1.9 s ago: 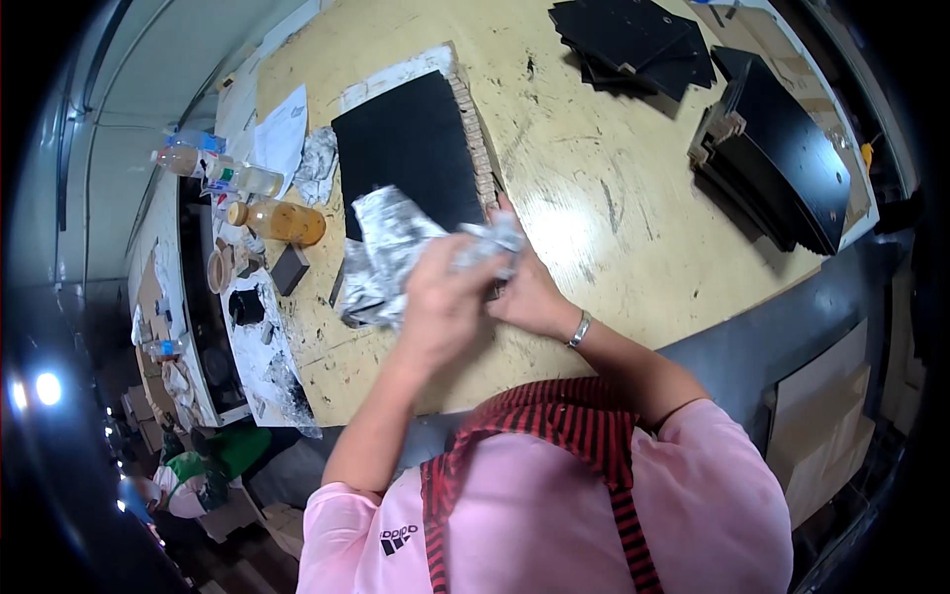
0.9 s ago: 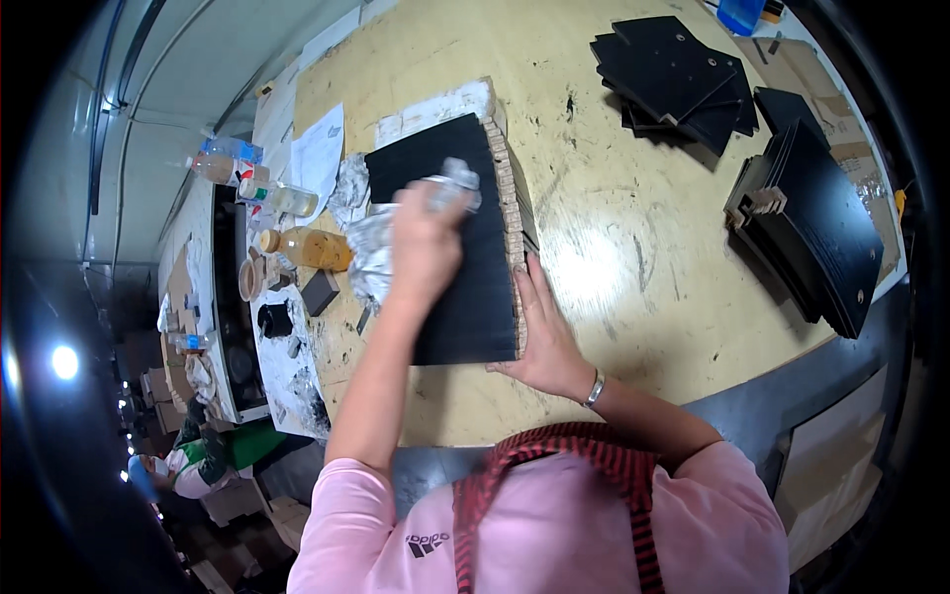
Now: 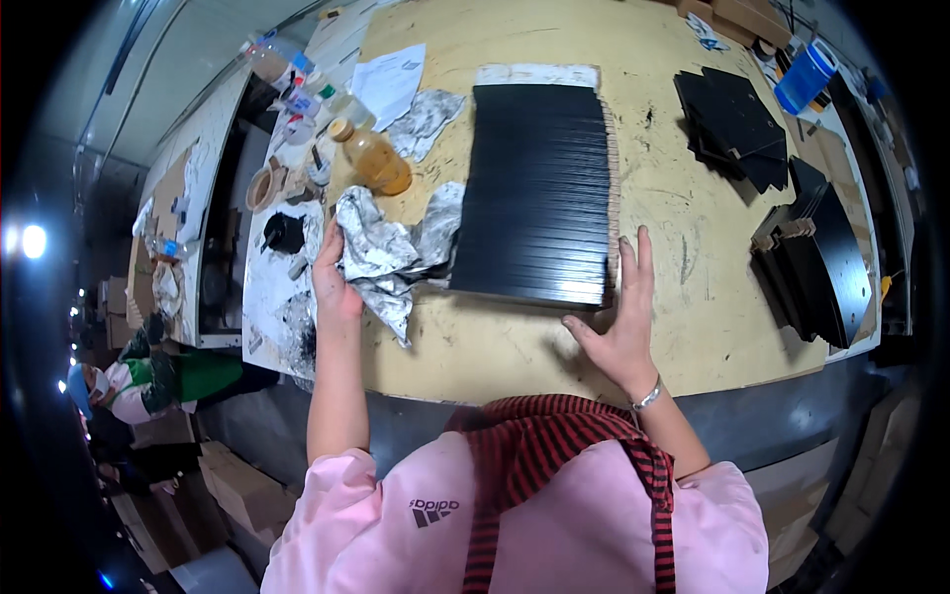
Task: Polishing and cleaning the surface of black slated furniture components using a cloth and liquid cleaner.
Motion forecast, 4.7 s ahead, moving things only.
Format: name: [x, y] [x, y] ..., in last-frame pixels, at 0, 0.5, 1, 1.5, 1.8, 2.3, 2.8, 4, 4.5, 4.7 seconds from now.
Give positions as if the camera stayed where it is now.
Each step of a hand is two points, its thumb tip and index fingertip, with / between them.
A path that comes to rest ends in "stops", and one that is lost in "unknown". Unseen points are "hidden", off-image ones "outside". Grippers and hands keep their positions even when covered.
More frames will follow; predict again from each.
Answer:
stained white polishing cloth: [389, 252] [376, 244] [459, 111] [428, 156] stops
thin metal scraper blade: [401, 247] [401, 247] [401, 247] [401, 247] [401, 247] [401, 247] [401, 247] [401, 247] [409, 235] [412, 230]
left hand: [337, 229]/[341, 208] [305, 221]/[307, 196] [450, 117]/[439, 93] [512, 236]/[492, 209] [512, 233]/[491, 206] [511, 230]/[491, 205] [510, 230]/[491, 205] [485, 230]/[476, 212] [425, 234]/[426, 227] [406, 230]/[409, 224]
right hand: [565, 321]/[621, 239] [511, 328]/[503, 266] [545, 310]/[529, 258] [539, 310]/[526, 248] [534, 307]/[525, 244] [536, 306]/[526, 244] [539, 305]/[526, 244] [539, 313]/[525, 250] [527, 318]/[521, 260] [527, 323]/[520, 264]

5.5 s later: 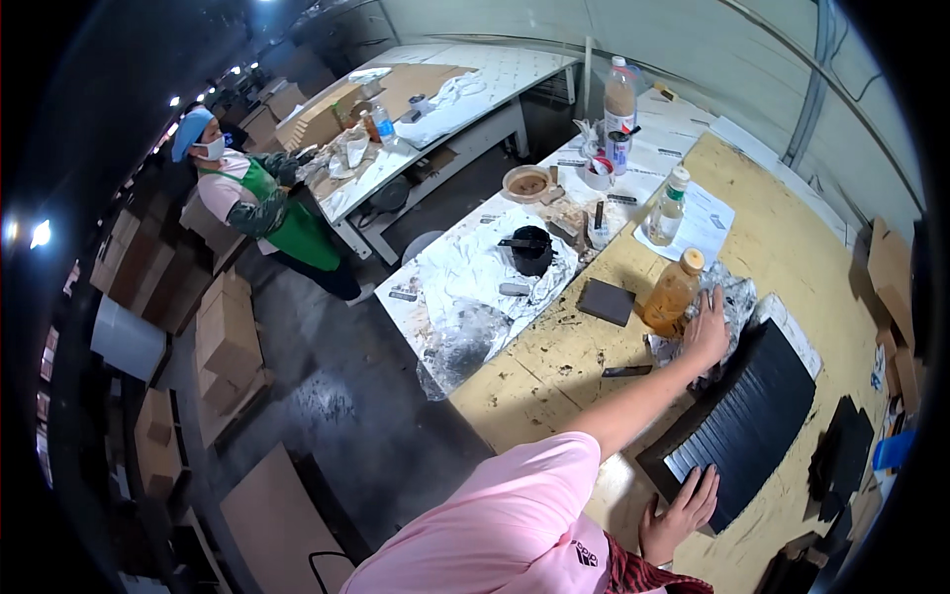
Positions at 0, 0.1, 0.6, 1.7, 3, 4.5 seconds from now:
stained white polishing cloth: [715, 327] [717, 323] [724, 327] [734, 371] [702, 418] [647, 417]
left hand: [728, 329]/[717, 289] [725, 325]/[712, 286] [725, 327]/[722, 323] [737, 330]/[746, 333] [629, 445]/[644, 447] [656, 420]/[667, 397]
right hand: [662, 504]/[702, 470] [661, 504]/[702, 470] [664, 501]/[703, 472] [681, 499]/[719, 461] [763, 391]/[765, 383] [711, 385]/[713, 378]

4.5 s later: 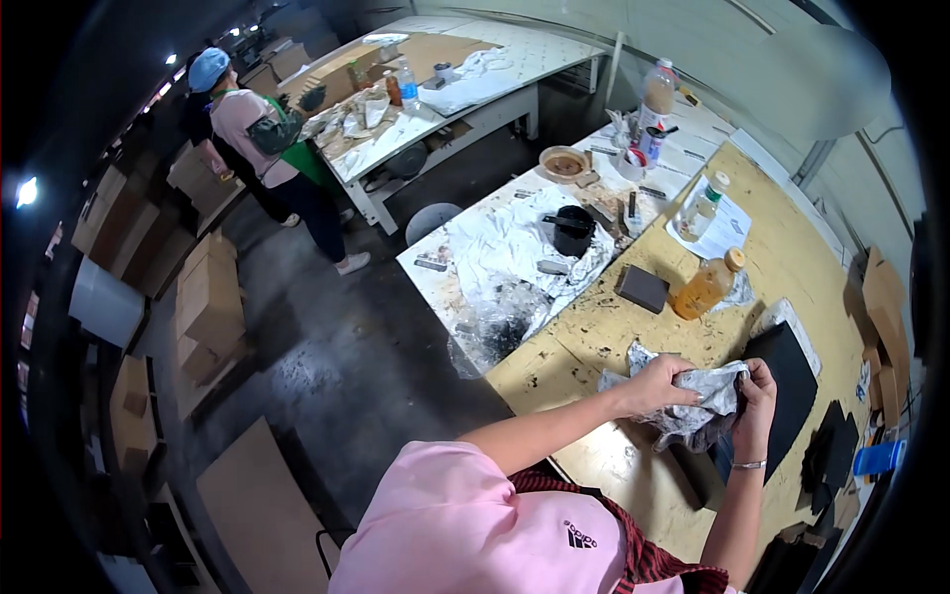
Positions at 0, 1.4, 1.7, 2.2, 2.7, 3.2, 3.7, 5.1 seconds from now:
stained white polishing cloth: [695, 401] [654, 366] [657, 367] [646, 350] [649, 358] [651, 359] [648, 357] [744, 413]
plastic bottle of amber liquid: [707, 287] [707, 287] [713, 288] [704, 303] [720, 312] [725, 313] [702, 265] [711, 276]
left hand: [692, 406]/[700, 386] [644, 351]/[657, 344] [644, 342]/[656, 336] [641, 311]/[650, 291] [635, 303]/[650, 298] [641, 311]/[656, 302] [628, 319]/[645, 309] [721, 458]/[742, 467]
right hand: [740, 376]/[743, 369] [705, 324]/[736, 319] [692, 294]/[721, 286] [704, 333]/[715, 286] [719, 330]/[708, 295] [727, 330]/[716, 296] [684, 281]/[710, 250] [700, 484]/[752, 480]

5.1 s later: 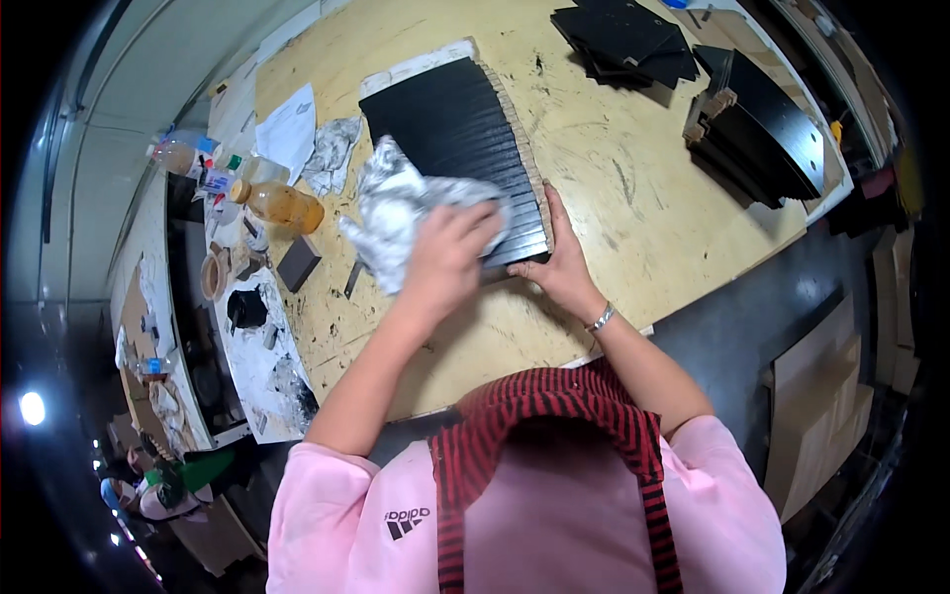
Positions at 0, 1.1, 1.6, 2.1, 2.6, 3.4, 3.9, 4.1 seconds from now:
stained white polishing cloth: [411, 212] [363, 220] [389, 197] [374, 180] [389, 164] [375, 144] [392, 129] [388, 122]
left hand: [467, 250]/[495, 220] [383, 241]/[405, 221] [416, 204]/[441, 175] [390, 196]/[421, 175] [402, 188]/[432, 166] [419, 158]/[446, 137] [448, 134]/[483, 118] [430, 141]/[468, 126]

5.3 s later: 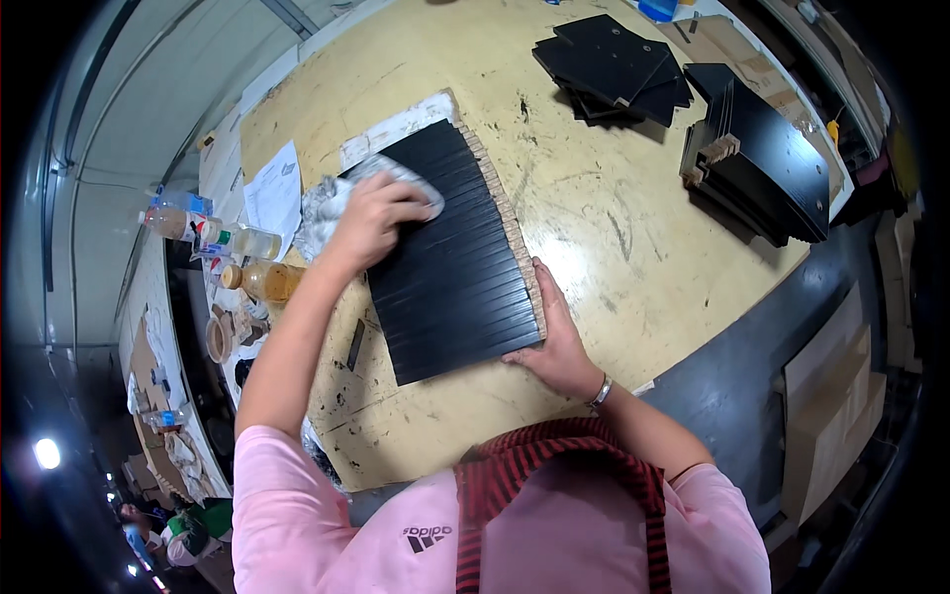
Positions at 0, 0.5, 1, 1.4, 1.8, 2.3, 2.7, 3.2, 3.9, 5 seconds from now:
stained white polishing cloth: [356, 196] [372, 228] [370, 228] [392, 224] [334, 266] [354, 272] [328, 274] [347, 234] [354, 262] [351, 265]
left hand: [393, 219]/[424, 212] [434, 257]/[461, 240] [456, 226]/[477, 215] [478, 226]/[490, 211] [376, 251]/[391, 232] [410, 268]/[421, 247] [373, 252]/[373, 233] [365, 183]/[372, 168] [364, 181]/[353, 187] [392, 264]/[404, 248]
right hand: [503, 359]/[540, 262] [503, 348]/[540, 261] [522, 326]/[495, 247] [522, 334]/[493, 246] [490, 346]/[475, 257] unknown

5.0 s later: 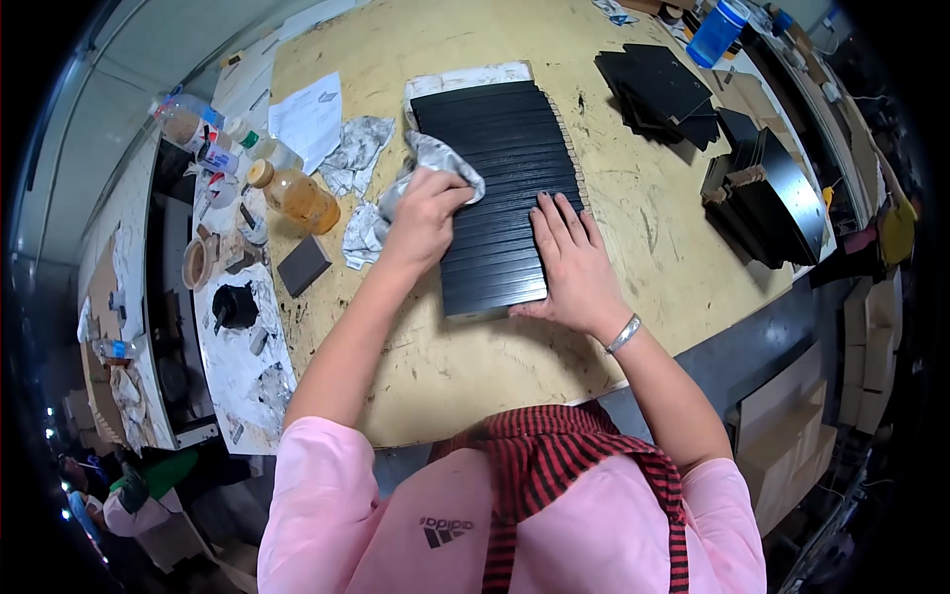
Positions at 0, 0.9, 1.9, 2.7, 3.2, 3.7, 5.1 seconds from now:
stained white polishing cloth: [408, 193] [422, 207] [385, 257] [414, 260] [356, 312] [360, 354] [357, 299]
left hand: [453, 203]/[471, 190] [450, 244]/[484, 230] [343, 234]/[356, 206] [378, 293]/[377, 284] [280, 294]/[295, 287] [321, 315]/[333, 314] [336, 302]/[331, 274]
right hand: [514, 310]/[540, 210] [511, 307]/[540, 210] [460, 309]/[453, 251] [455, 170]/[445, 185] [393, 206]/[410, 200] [354, 299]/[338, 275] [300, 212]/[306, 171]

